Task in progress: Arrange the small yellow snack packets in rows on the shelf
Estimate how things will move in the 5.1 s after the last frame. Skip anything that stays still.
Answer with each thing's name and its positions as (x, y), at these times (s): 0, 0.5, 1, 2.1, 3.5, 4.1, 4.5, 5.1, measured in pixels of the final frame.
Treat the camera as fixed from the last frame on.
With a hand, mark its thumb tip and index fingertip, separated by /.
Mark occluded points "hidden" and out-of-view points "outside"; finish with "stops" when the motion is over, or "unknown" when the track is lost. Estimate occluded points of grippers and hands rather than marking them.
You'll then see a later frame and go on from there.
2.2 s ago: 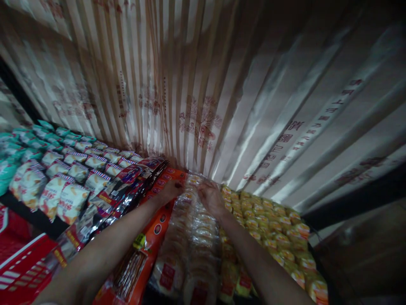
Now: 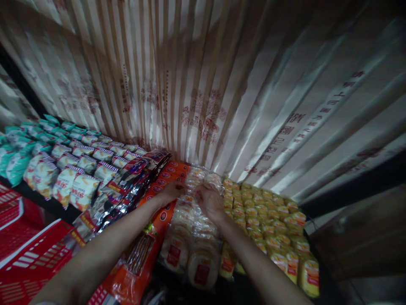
left hand: (188, 191)/(188, 192) (185, 192)/(187, 192) (182, 196)/(181, 193) (179, 193)/(177, 196) (178, 210)/(177, 209) (175, 215)/(172, 214) (174, 217)/(173, 218) (173, 227)/(173, 221)
right hand: (196, 193)/(196, 194) (190, 203)/(189, 206) (192, 199)/(190, 199) (192, 206)/(192, 206) (186, 220)/(187, 222) (187, 219)/(188, 221) (181, 232)/(185, 232) (183, 227)/(186, 228)

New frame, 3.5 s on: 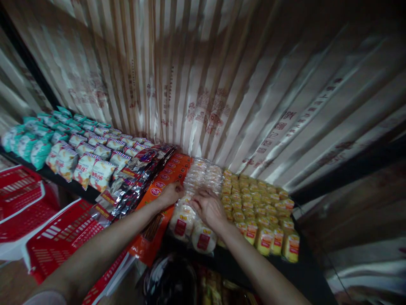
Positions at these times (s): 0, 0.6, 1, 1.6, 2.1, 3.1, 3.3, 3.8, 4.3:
row of clear-wrapped round rice crackers: (203, 222) (203, 222) (203, 222) (203, 222) (209, 206) stops
left hand: (184, 194)/(183, 193) (182, 197)/(179, 197) (181, 199)/(180, 200) (180, 206)/(180, 201) (211, 171)/(214, 173) (215, 164)/(218, 165) (215, 166)/(217, 167) stops
right hand: (192, 200)/(192, 202) (192, 199)/(193, 202) (188, 209)/(191, 210) (189, 205)/(191, 207) (229, 171)/(224, 171) (224, 170)/(221, 169) stops

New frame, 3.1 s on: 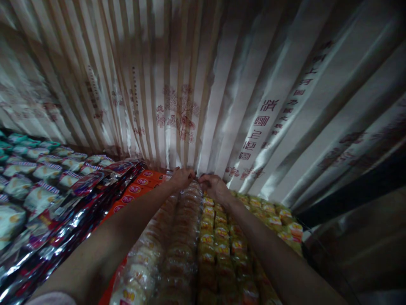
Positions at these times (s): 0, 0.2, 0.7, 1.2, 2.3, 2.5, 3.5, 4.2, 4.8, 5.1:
row of clear-wrapped round rice crackers: (182, 241) (182, 243) (182, 244) (182, 244) (181, 250) (181, 250) (178, 256) (176, 257) (175, 261) (175, 260)
left hand: (191, 180)/(195, 180) (190, 182)/(194, 183) (189, 183)/(192, 184) (188, 185)/(192, 185) (185, 184)/(187, 184) (185, 184)/(187, 184) (185, 192)/(186, 192) (182, 195)/(182, 195) (181, 195)/(182, 196) (185, 202)/(185, 201)
right hand: (203, 186)/(199, 184) (202, 187)/(199, 186) (200, 188)/(198, 186) (202, 186)/(199, 186) (197, 188)/(196, 189) (192, 195)/(195, 195) (194, 202)/(194, 203) (194, 197)/(193, 198) (195, 211)/(193, 213) (193, 205)/(193, 207)

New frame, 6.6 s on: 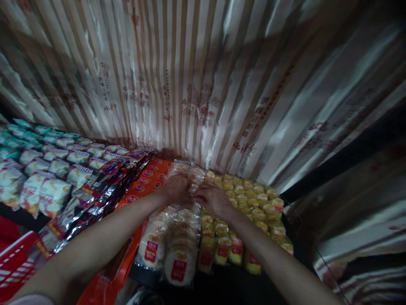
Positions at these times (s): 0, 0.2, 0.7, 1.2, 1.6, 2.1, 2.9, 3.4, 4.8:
left hand: (191, 195)/(188, 190) (190, 191)/(188, 189) (193, 201)/(190, 195) (192, 203)/(194, 189) (194, 201)/(190, 193) (183, 199)/(182, 199) (186, 201)/(186, 200) (185, 205)/(185, 202) (182, 214)/(181, 213)
right hand: (195, 198)/(194, 200) (195, 199)/(194, 202) (195, 196)/(194, 196) (192, 208)/(191, 207) (194, 204)/(194, 204) (196, 202)/(196, 203) (192, 209)/(191, 211) (191, 213)/(190, 214) (189, 231)/(190, 234)

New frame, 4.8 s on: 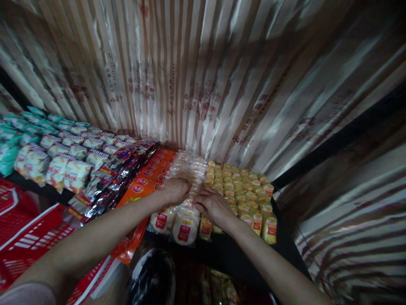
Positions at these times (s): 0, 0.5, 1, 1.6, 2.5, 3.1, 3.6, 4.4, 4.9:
left hand: (188, 192)/(187, 192) (189, 193)/(189, 192) (187, 198)/(186, 199) (179, 230)/(183, 230) (210, 275)/(216, 276) (257, 292)/(259, 268) (248, 251)/(251, 229) (243, 246)/(244, 224) (254, 241)/(252, 219)
right hand: (195, 205)/(195, 208) (196, 199)/(197, 202) (192, 215)/(195, 215) (194, 211)/(195, 211) (224, 259)/(214, 254) (287, 245)/(293, 235) (265, 224)/(273, 212) (279, 209)/(290, 199) (230, 171)/(229, 163)

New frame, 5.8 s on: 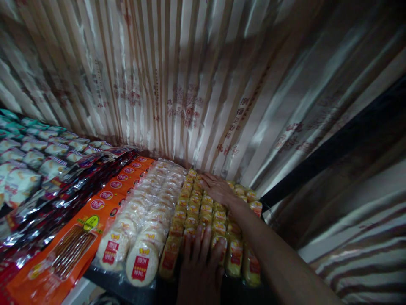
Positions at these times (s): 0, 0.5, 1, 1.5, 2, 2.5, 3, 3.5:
small yellow snack packet: (252, 266) (252, 266) (252, 266) (252, 254) (250, 241) (249, 238) (249, 241) (251, 249)
left hand: (223, 267)/(224, 241) (223, 269)/(224, 242) (230, 280)/(235, 256) (241, 296)/(246, 272) (241, 282)/(246, 260) (239, 281)/(242, 256) (239, 281)/(243, 256) (234, 278)/(242, 262)
right hand: (201, 181)/(200, 176) (221, 173)/(217, 169) (279, 260)/(274, 242) (259, 249)/(260, 237) (255, 242)/(256, 228) (256, 240)/(256, 227) (257, 240)/(259, 228) (236, 257)/(260, 243)

